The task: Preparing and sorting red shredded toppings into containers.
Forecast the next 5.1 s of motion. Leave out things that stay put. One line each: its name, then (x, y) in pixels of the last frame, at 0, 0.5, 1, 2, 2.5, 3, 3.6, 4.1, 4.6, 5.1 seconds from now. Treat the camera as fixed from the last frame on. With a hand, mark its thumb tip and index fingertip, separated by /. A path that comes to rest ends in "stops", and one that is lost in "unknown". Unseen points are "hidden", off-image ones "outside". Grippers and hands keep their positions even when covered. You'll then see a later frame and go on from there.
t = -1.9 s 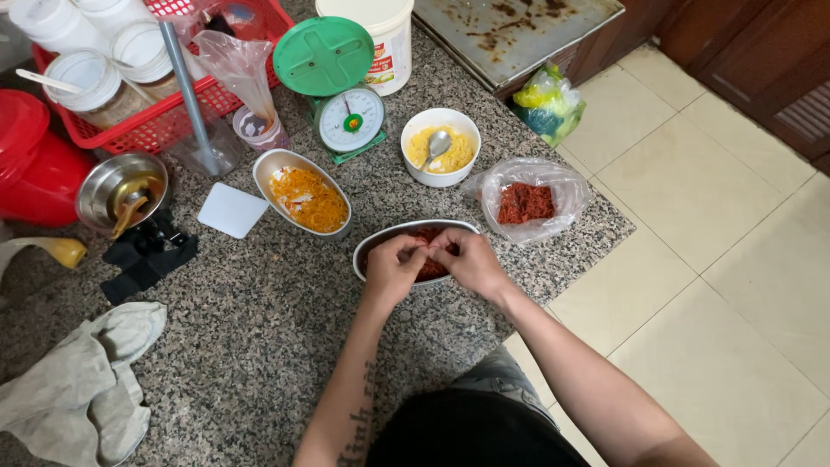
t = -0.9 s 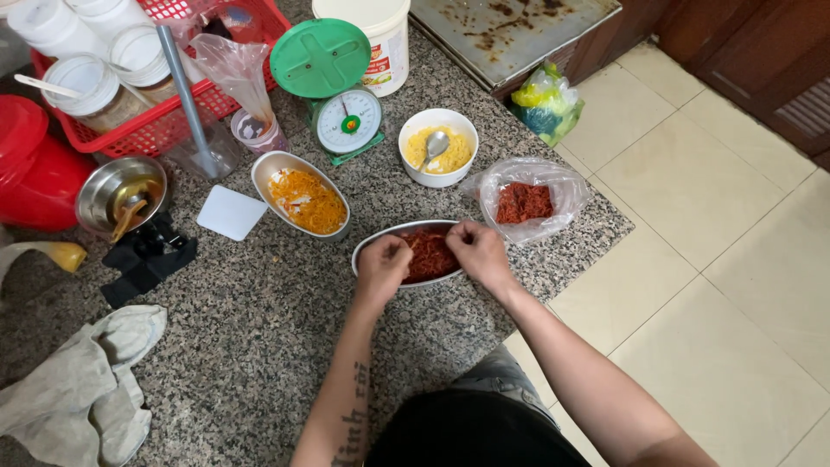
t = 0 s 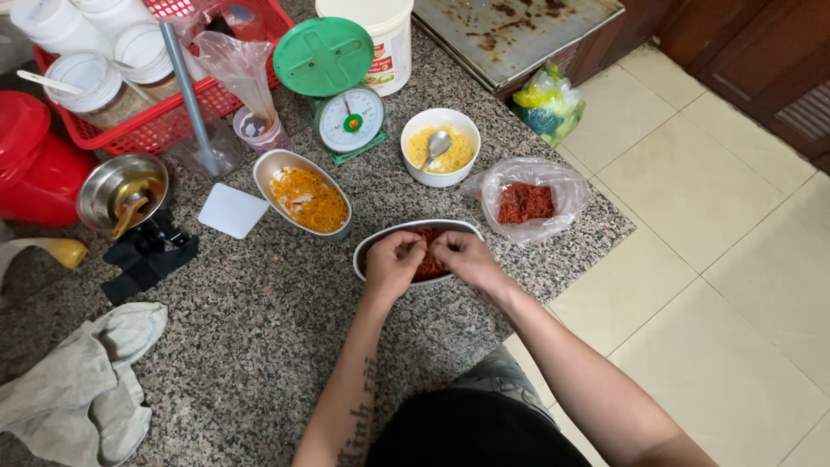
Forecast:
left hand: (421, 246)/(422, 242) (427, 255)/(425, 251) (423, 246)/(424, 244) (421, 250)/(425, 250) (419, 245)/(423, 249) (432, 256)/(433, 255) (408, 255)/(409, 251) (436, 252)/(434, 241) (420, 245)/(419, 248) (418, 248)/(417, 246)
right hand: (433, 252)/(431, 258) (429, 247)/(427, 244) (430, 244)/(427, 243) (431, 249)/(428, 245) (439, 241)/(434, 237) (438, 244)/(432, 246) (443, 244)/(443, 239) (443, 244)/(428, 226) (438, 241)/(437, 238) (433, 251)/(432, 246)

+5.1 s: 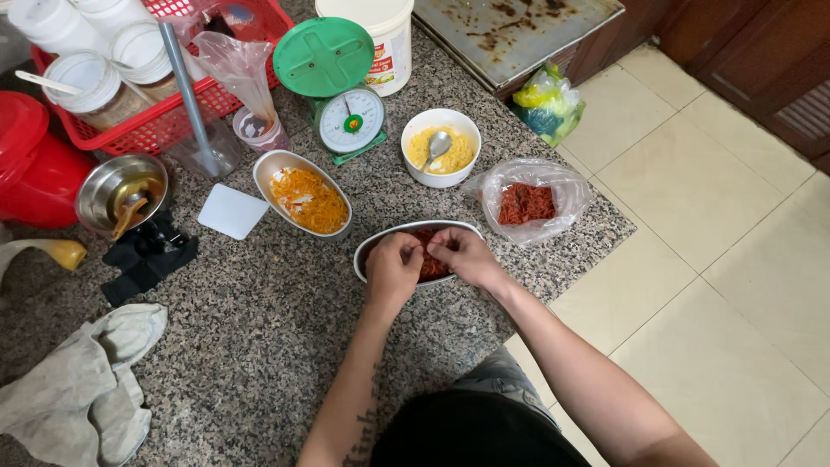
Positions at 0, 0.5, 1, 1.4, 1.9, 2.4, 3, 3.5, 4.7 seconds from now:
left hand: (418, 248)/(417, 245) (426, 253)/(423, 251) (417, 249)/(416, 265) (424, 249)/(420, 250) (428, 254)/(421, 250) (424, 249)/(425, 247) (412, 252)/(411, 251) (416, 250)/(417, 246) (421, 250)/(424, 234)
right hand: (432, 251)/(432, 246) (433, 244)/(432, 249) (446, 238)/(440, 246) (436, 246)/(429, 254) (437, 242)/(430, 249) (433, 242)/(432, 252) (435, 250)/(438, 247) (443, 234)/(438, 248) (426, 252)/(427, 245)

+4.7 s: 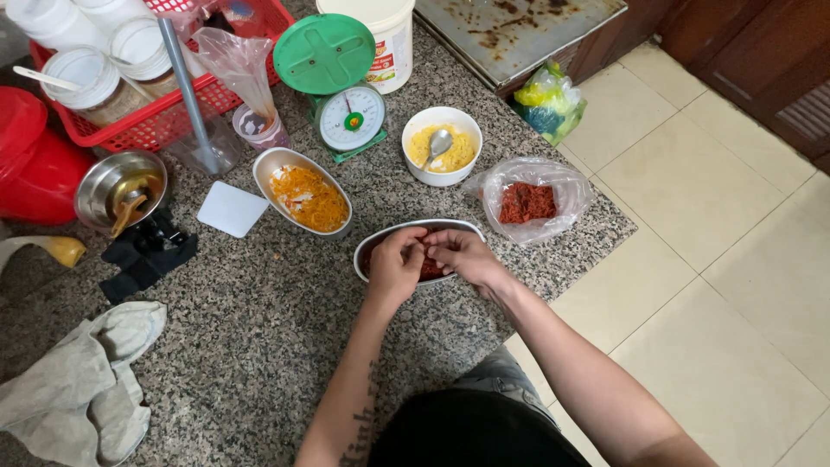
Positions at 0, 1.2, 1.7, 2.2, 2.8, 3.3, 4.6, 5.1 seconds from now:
left hand: (421, 249)/(425, 233) (418, 241)/(417, 245) (425, 244)/(425, 248) (406, 246)/(407, 249) (422, 251)/(421, 248) (422, 247)/(425, 244) (407, 249)/(416, 249) (407, 250)/(411, 247)
right hand: (427, 251)/(428, 244) (430, 243)/(427, 254) (434, 250)/(431, 248) (438, 246)/(433, 246) (429, 253)/(427, 249) (432, 252)/(430, 249) (444, 236)/(439, 245) (457, 239)/(439, 234)

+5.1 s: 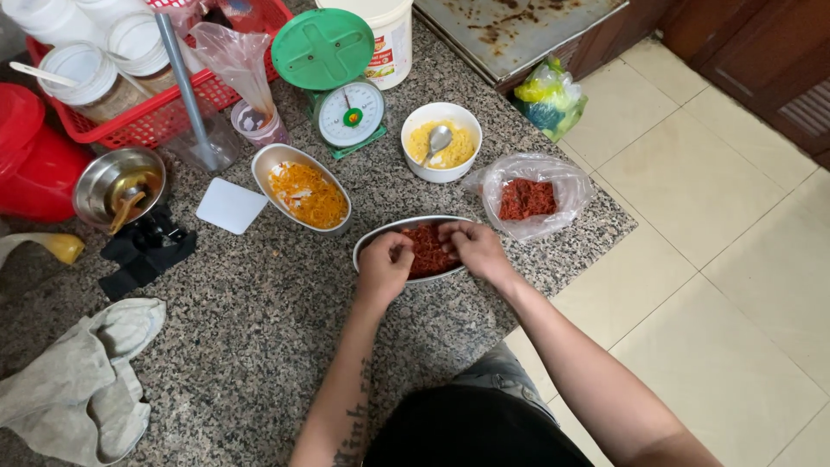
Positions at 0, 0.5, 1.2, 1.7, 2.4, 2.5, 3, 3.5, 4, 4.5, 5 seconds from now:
left hand: (407, 249)/(411, 246) (432, 249)/(433, 240) (423, 241)/(423, 237) (426, 239)/(430, 235) (423, 246)/(425, 244) (419, 247)/(422, 244) (421, 248)/(423, 247) (433, 252)/(428, 246) (421, 246)/(420, 245) (423, 249)/(422, 256) (424, 245)/(425, 240)
right hand: (457, 238)/(439, 233) (441, 237)/(433, 219) (434, 239)/(431, 242) (432, 235)/(430, 240) (431, 245)/(431, 247) (430, 247)/(433, 239) (440, 235)/(433, 240) (445, 226)/(442, 236) (435, 237)/(429, 235) (442, 235)/(435, 228) (432, 244)/(431, 241)

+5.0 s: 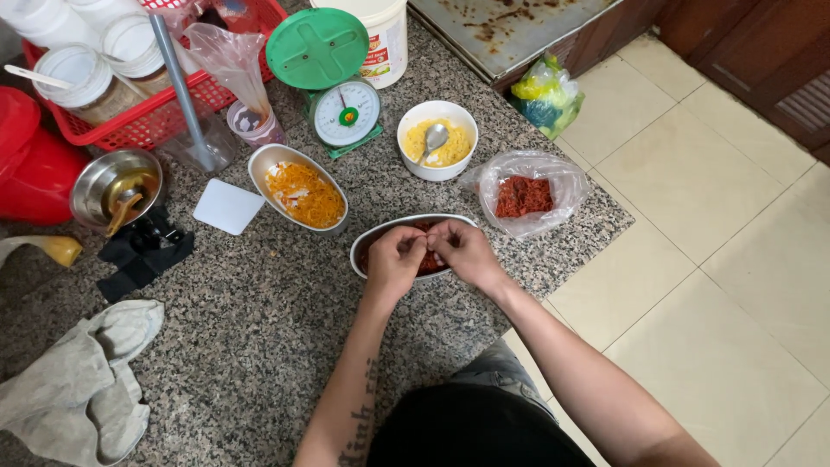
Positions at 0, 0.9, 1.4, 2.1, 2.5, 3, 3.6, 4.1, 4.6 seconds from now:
left hand: (422, 242)/(423, 237) (422, 245)/(425, 241) (422, 247)/(427, 245) (418, 242)/(417, 241) (392, 237)/(395, 235) (419, 247)/(421, 245) stops
right hand: (430, 241)/(430, 238) (430, 246)/(430, 244) (431, 246)/(434, 244) (433, 244)/(432, 250) (443, 242)/(441, 246) (442, 241)/(435, 248) (438, 252)/(434, 258) (433, 250)/(429, 250) (431, 247)/(427, 250)

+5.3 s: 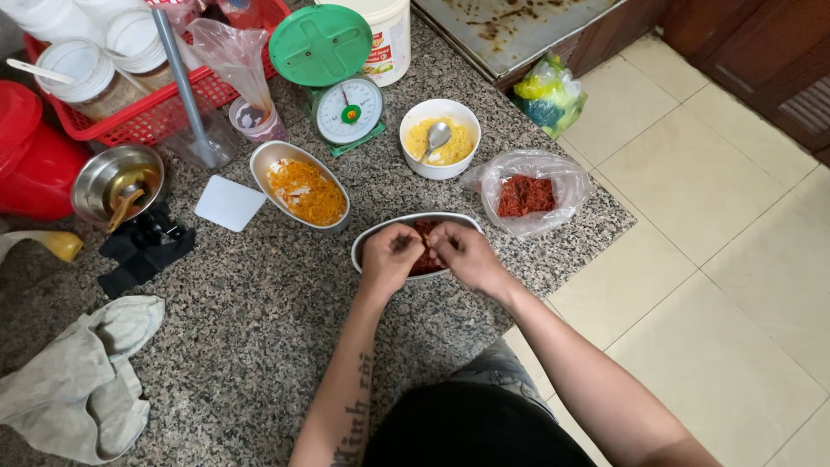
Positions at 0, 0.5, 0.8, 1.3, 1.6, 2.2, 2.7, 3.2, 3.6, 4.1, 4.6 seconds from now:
red shredded topping strands: (425, 243) (426, 244) (429, 243) (345, 259) stops
clump of red shredded topping: hidden hidden hidden hidden hidden (461, 233) (462, 238) (436, 236) (431, 234) (434, 243) (445, 243)
left hand: (418, 246)/(421, 241) (411, 250)/(408, 242) (406, 246)/(412, 241) (400, 243)/(397, 245) (422, 235)/(418, 218) (438, 228)/(433, 197) (432, 236)/(432, 201) (444, 239)/(441, 211) (432, 247)/(424, 225) (413, 244)/(418, 239) (411, 245)/(410, 244)
right hand: (438, 243)/(429, 248) (445, 246)/(448, 240) (455, 237)/(442, 230) (494, 202)/(486, 193) (507, 204)/(498, 196) (465, 246)/(473, 232) (471, 239)/(466, 226) (448, 225)/(445, 213) (432, 232)/(432, 219) (444, 248)/(430, 219) (451, 233)/(437, 223)

